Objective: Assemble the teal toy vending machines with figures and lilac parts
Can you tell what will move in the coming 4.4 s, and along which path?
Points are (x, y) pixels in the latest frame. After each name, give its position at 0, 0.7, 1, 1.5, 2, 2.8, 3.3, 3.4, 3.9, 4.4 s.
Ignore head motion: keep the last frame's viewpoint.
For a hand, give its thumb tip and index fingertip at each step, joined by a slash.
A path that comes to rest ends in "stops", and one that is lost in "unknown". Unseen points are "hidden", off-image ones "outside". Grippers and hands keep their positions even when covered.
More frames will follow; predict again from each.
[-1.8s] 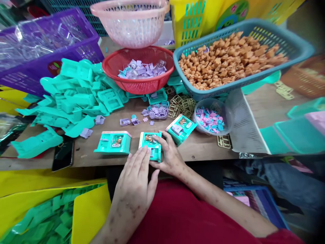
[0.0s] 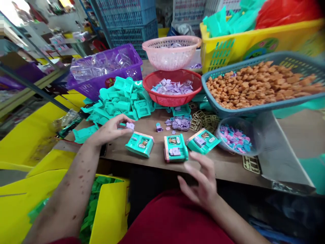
teal toy vending machine: (140, 144) (146, 155) stops
lilac plastic dispenser part: hidden (132, 160) (138, 161) (140, 160) (143, 163) (146, 160) (139, 156) stops
right hand: (179, 174)/(183, 161) (145, 171)/(141, 148) (146, 170)/(142, 143) (144, 171)/(145, 141) (144, 171)/(145, 141) (146, 168)/(147, 139) (149, 168)/(145, 157) (150, 167)/(145, 159) (143, 164)/(142, 159) (143, 164)/(143, 160)

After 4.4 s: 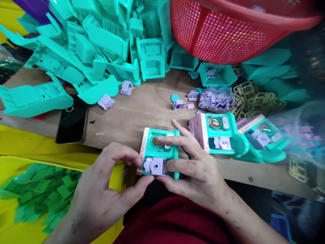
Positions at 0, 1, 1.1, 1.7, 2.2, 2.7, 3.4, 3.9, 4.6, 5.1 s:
teal toy vending machine: (160, 153) (162, 155) (162, 156) (159, 158) (159, 154) (160, 157) (160, 156) (157, 149) (188, 165) (188, 165)
teal toy vending machine: (217, 134) (217, 134) (217, 134) (217, 134) (217, 134) (217, 134) (217, 134) (217, 134) (209, 139) (209, 145)
teal toy vending machine: (263, 139) (263, 139) (263, 139) (263, 139) (263, 139) (263, 139) (263, 139) (263, 139) (283, 147) (312, 169)
lilac plastic dispenser part: (154, 166) (158, 175) (159, 175) (159, 179) (157, 170) (161, 175) (157, 167) (146, 148) (149, 142) (152, 138)
left hand: (148, 174)/(141, 157) (156, 170)/(150, 162) (156, 169)/(149, 160) (160, 173)/(166, 159) (159, 169)/(155, 141) (161, 164)/(148, 134) (157, 150)/(150, 128) (152, 153)/(154, 123) (195, 147)/(211, 134) outside
right hand: (157, 176)/(161, 174) (162, 171)/(157, 149) (161, 170)/(158, 150) (148, 183)/(170, 128) (148, 176)/(174, 126) (148, 174)/(172, 126) (148, 176)/(176, 128) (250, 239)/(265, 235) (270, 169)/(282, 153) (305, 123)/(305, 120)

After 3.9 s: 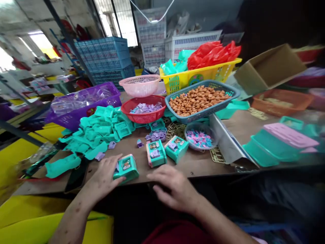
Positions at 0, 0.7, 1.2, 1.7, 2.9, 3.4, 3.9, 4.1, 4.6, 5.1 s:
teal toy vending machine: (177, 148) (177, 146) (185, 151) (185, 151) (185, 151) (185, 151) (180, 149) stops
small blue plastic knob: hidden hidden hidden hidden hidden (183, 131) (173, 144) hidden hidden hidden
small pink plastic knob: hidden hidden hidden hidden (210, 125) (211, 130) (191, 144) (189, 145) (186, 146) (184, 147)
left hand: (124, 173)/(123, 156) (145, 161)/(154, 153) (200, 136)/(200, 133) (200, 136)/(197, 132) (200, 138)/(198, 134) (183, 134)/(185, 132) (173, 145)/(174, 146) (172, 145)/(175, 147) (173, 144)/(171, 146) (173, 144)/(172, 146)
right hand: (157, 186)/(148, 173) (176, 158)/(172, 148) (196, 134)/(198, 132) (199, 129)/(199, 128) (213, 120)/(214, 123) (214, 129)/(214, 129) (194, 144)/(190, 144) (191, 145)/(187, 145) (186, 146)/(184, 146) (183, 147)/(182, 146)

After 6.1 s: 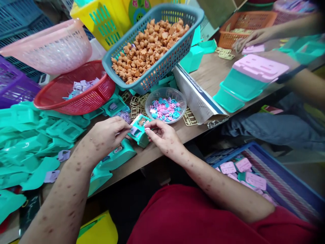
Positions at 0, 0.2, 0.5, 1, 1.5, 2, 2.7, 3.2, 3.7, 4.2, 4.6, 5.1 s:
small blue plastic knob: hidden hidden hidden hidden hidden hidden (117, 173) (80, 202) (51, 192) (57, 193) stops
small pink plastic knob: (147, 129) (147, 129) (147, 129) (147, 129) (147, 129) (147, 128) (117, 167) (87, 188) (89, 170) (91, 156) (94, 155) (93, 158)
left hand: (131, 130)/(131, 129) (131, 130)/(132, 130) (131, 130)/(133, 130) (130, 131)/(133, 129) (132, 133)/(132, 135) (140, 140)/(138, 134) (121, 177)/(122, 169) (78, 204)/(78, 195) (51, 192)/(56, 183) (57, 197)/(59, 189) (60, 193)/(63, 186) (59, 195)/(63, 187)
right hand: (145, 131)/(145, 128) (145, 131)/(144, 128) (145, 130)/(144, 129) (146, 130)/(144, 128) (145, 130)/(144, 129) (144, 131)/(144, 129) (112, 173)/(119, 165) (81, 195)/(90, 178) (82, 177)/(96, 162) (94, 157)/(90, 156) (100, 155)/(93, 158) (98, 158)/(95, 160)

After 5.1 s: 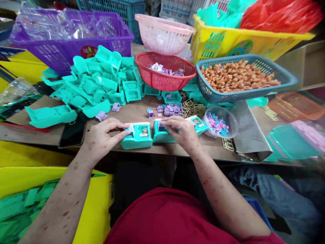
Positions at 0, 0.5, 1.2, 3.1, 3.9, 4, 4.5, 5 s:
right hand: (164, 125)/(159, 125) (165, 124)/(162, 126) (161, 123)/(159, 124) (215, 116)/(212, 110) unknown

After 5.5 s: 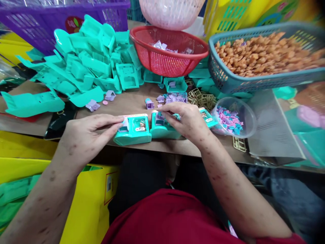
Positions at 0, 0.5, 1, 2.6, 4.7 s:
right hand: (164, 113)/(155, 111) (165, 117)/(154, 114) (162, 118)/(153, 113) (159, 118)/(154, 112) (174, 133)/(174, 109)

